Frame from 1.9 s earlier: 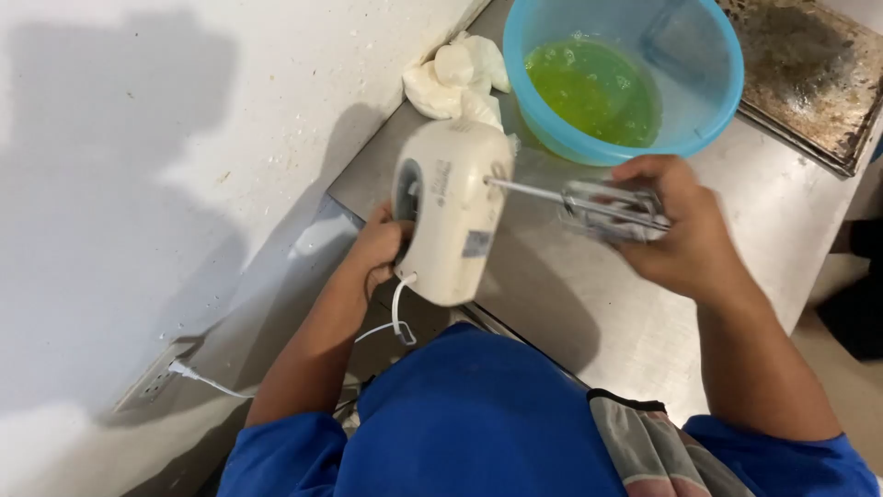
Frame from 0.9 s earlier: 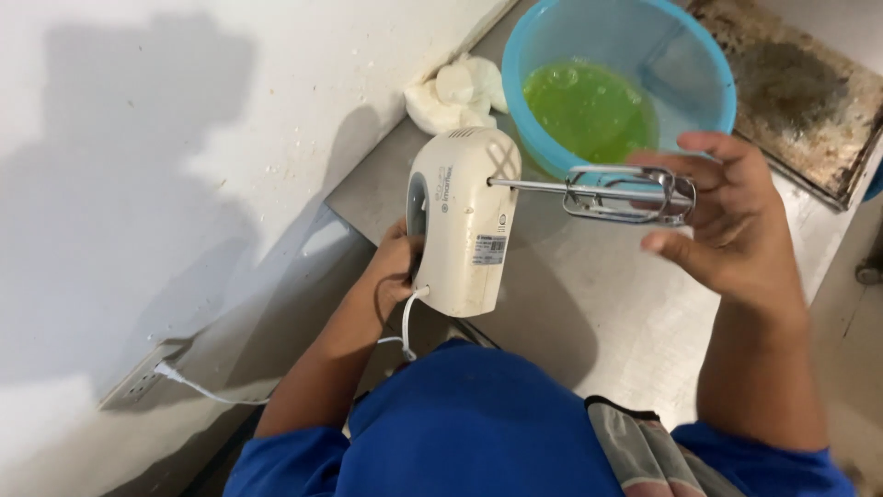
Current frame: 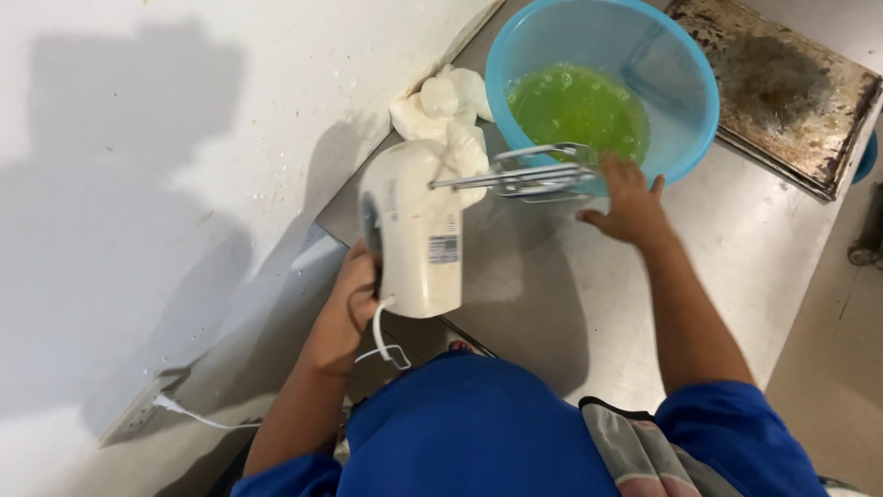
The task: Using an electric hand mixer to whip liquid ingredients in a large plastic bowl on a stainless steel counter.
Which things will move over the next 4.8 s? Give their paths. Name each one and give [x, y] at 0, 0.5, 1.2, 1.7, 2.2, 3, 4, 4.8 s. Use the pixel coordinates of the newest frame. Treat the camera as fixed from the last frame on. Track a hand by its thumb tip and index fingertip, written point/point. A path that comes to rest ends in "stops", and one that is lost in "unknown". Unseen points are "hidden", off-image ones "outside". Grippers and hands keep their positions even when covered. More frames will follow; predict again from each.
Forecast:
white electric hand mixer: [414, 228] [361, 223] [490, 227] [786, 356] outside outside [757, 485] outside
large blue plastic bowl: [602, 91] [606, 169] [611, 228] stops
small knotted bag of white powder: [466, 155] [466, 155] [466, 155] [466, 155] [466, 155] [436, 199] [437, 188] [447, 205]
left hand: [399, 266]/[399, 236] [340, 278]/[334, 256] [444, 289]/[434, 258] [735, 464]/[781, 438] [447, 218]/[442, 194] [440, 145]/[451, 145] [428, 163]/[395, 112] [422, 201]/[447, 197]
right hand: [583, 220]/[603, 155] [613, 281]/[618, 257] [441, 379]/[462, 313] [766, 437]/[768, 404] outside outside outside outside

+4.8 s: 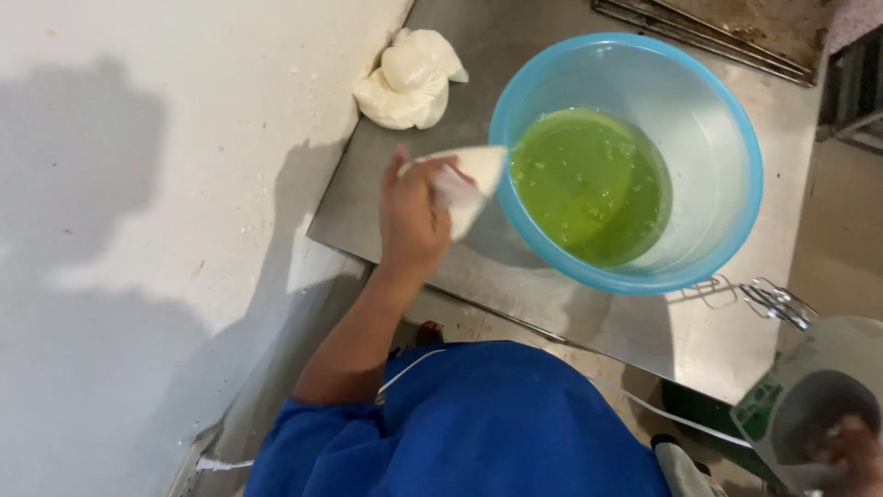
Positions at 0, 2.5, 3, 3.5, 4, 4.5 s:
white electric hand mixer: [817, 400] hidden [735, 289] [697, 289] [758, 292] [725, 293]
small knotted bag of white powder: [462, 184] [395, 179] stops
left hand: [436, 187]/[459, 175] [332, 335]/[328, 320] [563, 357]/[575, 298] [677, 336]/[646, 284] [558, 315]/[551, 317] [582, 326]/[587, 290]

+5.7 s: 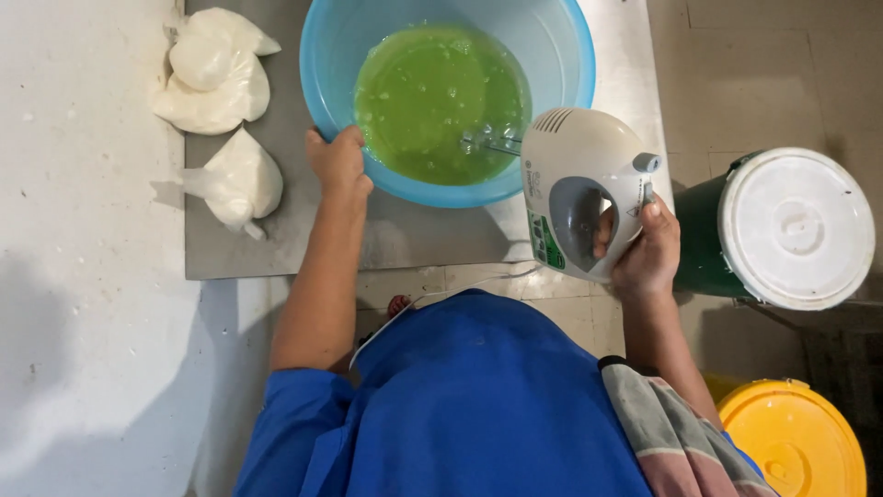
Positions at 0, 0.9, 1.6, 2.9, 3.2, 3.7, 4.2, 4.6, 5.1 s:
white electric hand mixer: [585, 191] [566, 223] [563, 214] [570, 217] [584, 206] [578, 218] [560, 237] [571, 211] [564, 203]
large blue plastic bowl: [447, 69] [442, 85] [446, 87] [436, 94] [426, 96] [426, 104] stops
left hand: [364, 142]/[332, 124] [340, 133]/[318, 127] [338, 129]/[318, 119] [334, 147]/[307, 116] [334, 161]/[299, 127] [316, 158]/[297, 145] [308, 149]/[293, 132] stops
right hand: [651, 207]/[616, 212] [574, 257]/[587, 227] [577, 233]/[587, 212] [590, 228]/[607, 211] [601, 217]/[620, 202] [595, 232]/[607, 207] [576, 248]/[589, 230] [587, 243]/[603, 219] [581, 233]/[599, 210]

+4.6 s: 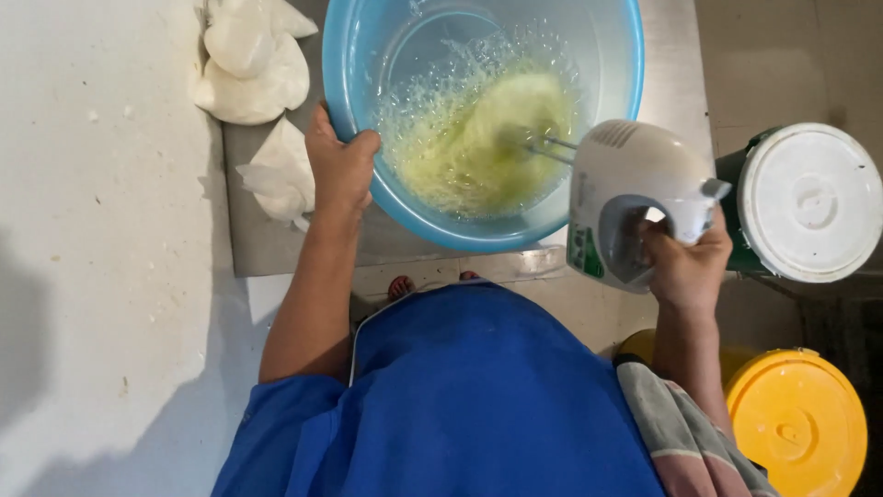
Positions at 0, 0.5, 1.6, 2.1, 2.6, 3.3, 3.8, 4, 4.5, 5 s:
white electric hand mixer: [640, 200] [633, 191] [627, 204] [631, 201] [630, 200] [619, 202] [620, 205] [627, 190] stops
right hand: [656, 232]/[676, 207] [651, 221]/[670, 198] [650, 216]/[663, 191] [655, 215]/[668, 184] [653, 214]/[667, 182] [644, 217]/[663, 174] [656, 221]/[670, 196] [647, 215]/[666, 180] stops

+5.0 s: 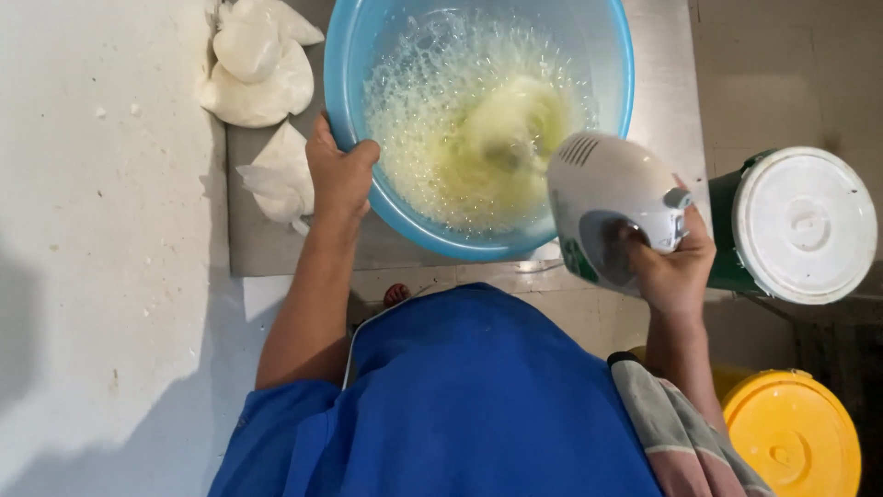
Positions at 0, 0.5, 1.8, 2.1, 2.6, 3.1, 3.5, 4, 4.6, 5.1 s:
white electric hand mixer: [614, 210] [608, 215] [610, 235] [620, 233] [613, 236] [612, 243] [606, 234] [627, 218] [611, 231] [615, 225]
large blue plastic bowl: [479, 104] [478, 104] [475, 113] [473, 112] [474, 112] [472, 114] [473, 119] stops
left hand: [374, 154]/[358, 135] [372, 155]/[353, 125] [368, 162]/[348, 138] [366, 160]/[350, 141] [364, 156]/[349, 133] [362, 149]/[343, 135] [359, 150]/[347, 130] [357, 170]/[341, 138] stops
right hand: [635, 234]/[656, 195] [622, 230]/[652, 190] [647, 248]/[665, 213] [639, 248]/[651, 222] [632, 249]/[643, 227] [633, 257]/[649, 229] [619, 263]/[638, 235] [631, 241]/[656, 212] [633, 246]/[650, 198] [628, 242]/[654, 200]

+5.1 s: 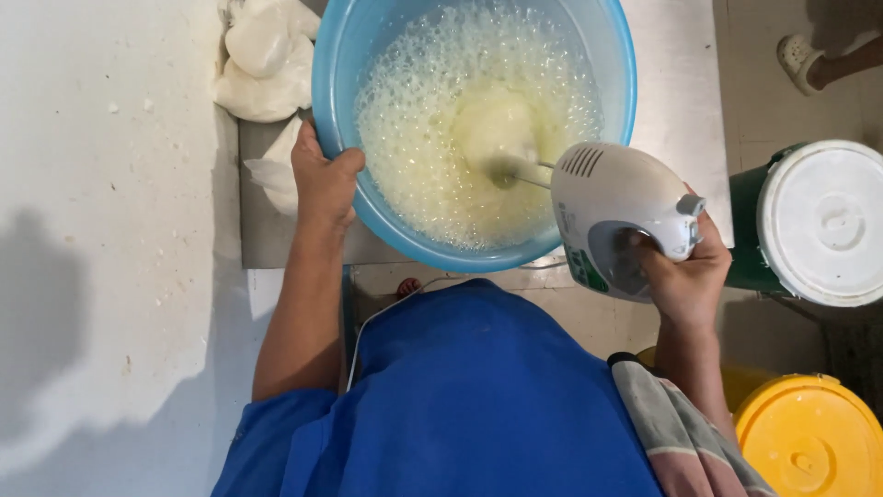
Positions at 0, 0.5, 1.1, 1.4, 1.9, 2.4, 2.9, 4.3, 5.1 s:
white electric hand mixer: [622, 218] [628, 215] [626, 215] [625, 214] [618, 206] [614, 198] [608, 202] [612, 213] [626, 213]
right hand: [636, 236]/[664, 192] [641, 234]/[661, 199] [638, 236]/[661, 196] [636, 234]/[663, 189] [635, 231]/[658, 191] [629, 226]/[660, 176] [623, 232]/[647, 183] [636, 224]/[647, 189] [651, 223]/[667, 198]

